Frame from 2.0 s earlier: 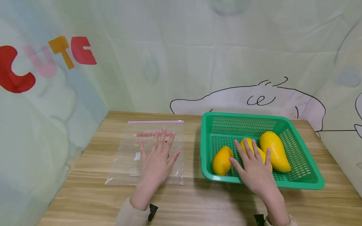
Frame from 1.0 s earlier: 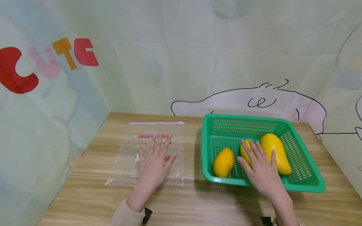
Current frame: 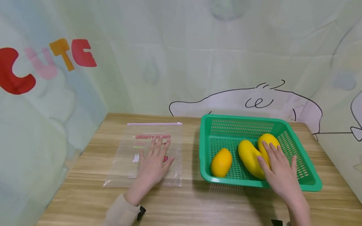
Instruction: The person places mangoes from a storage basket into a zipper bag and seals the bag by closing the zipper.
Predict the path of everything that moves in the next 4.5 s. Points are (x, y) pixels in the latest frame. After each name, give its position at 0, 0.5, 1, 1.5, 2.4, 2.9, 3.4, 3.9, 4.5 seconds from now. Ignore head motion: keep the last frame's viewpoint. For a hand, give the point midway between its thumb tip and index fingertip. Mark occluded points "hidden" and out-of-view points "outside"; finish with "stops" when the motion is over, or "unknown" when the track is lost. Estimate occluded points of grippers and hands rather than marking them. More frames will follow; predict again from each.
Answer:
right hand: (253, 147) (264, 147) (274, 150) (286, 153) (301, 156) (302, 159) stops

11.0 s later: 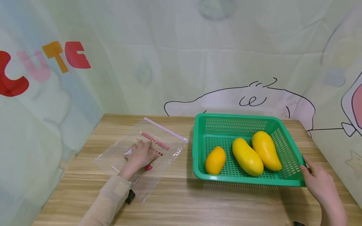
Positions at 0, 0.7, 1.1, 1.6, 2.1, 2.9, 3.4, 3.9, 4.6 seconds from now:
left hand: (149, 147) (149, 148) (148, 149) (149, 150) (148, 151) (149, 153) stops

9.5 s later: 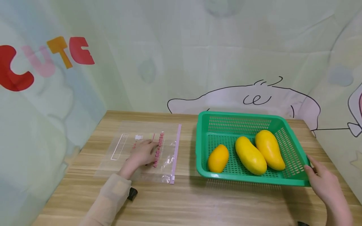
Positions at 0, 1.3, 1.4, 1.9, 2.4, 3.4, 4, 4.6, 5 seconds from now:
left hand: (152, 149) (168, 148) (168, 149) (169, 149) (169, 149) (167, 150) (165, 145) stops
right hand: (298, 156) (295, 153) (295, 152) (286, 149) (278, 147) (267, 145) (259, 146) (250, 145) (237, 144)

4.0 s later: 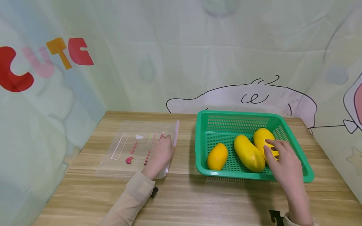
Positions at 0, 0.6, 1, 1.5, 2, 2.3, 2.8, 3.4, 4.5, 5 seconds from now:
clear zipper bag with pink seal: (142, 149) (144, 150) (147, 150) (148, 150) (150, 149) (152, 149) (154, 150) (156, 149) (159, 147) (161, 146)
left hand: (164, 145) (164, 144) (166, 144) (163, 142) (165, 139) (166, 137) (167, 136) (166, 135) (161, 125) (158, 123)
right hand: (257, 143) (248, 143) (235, 142) (222, 142) (207, 142) (199, 141) (188, 138) (176, 140) (180, 140) (184, 142)

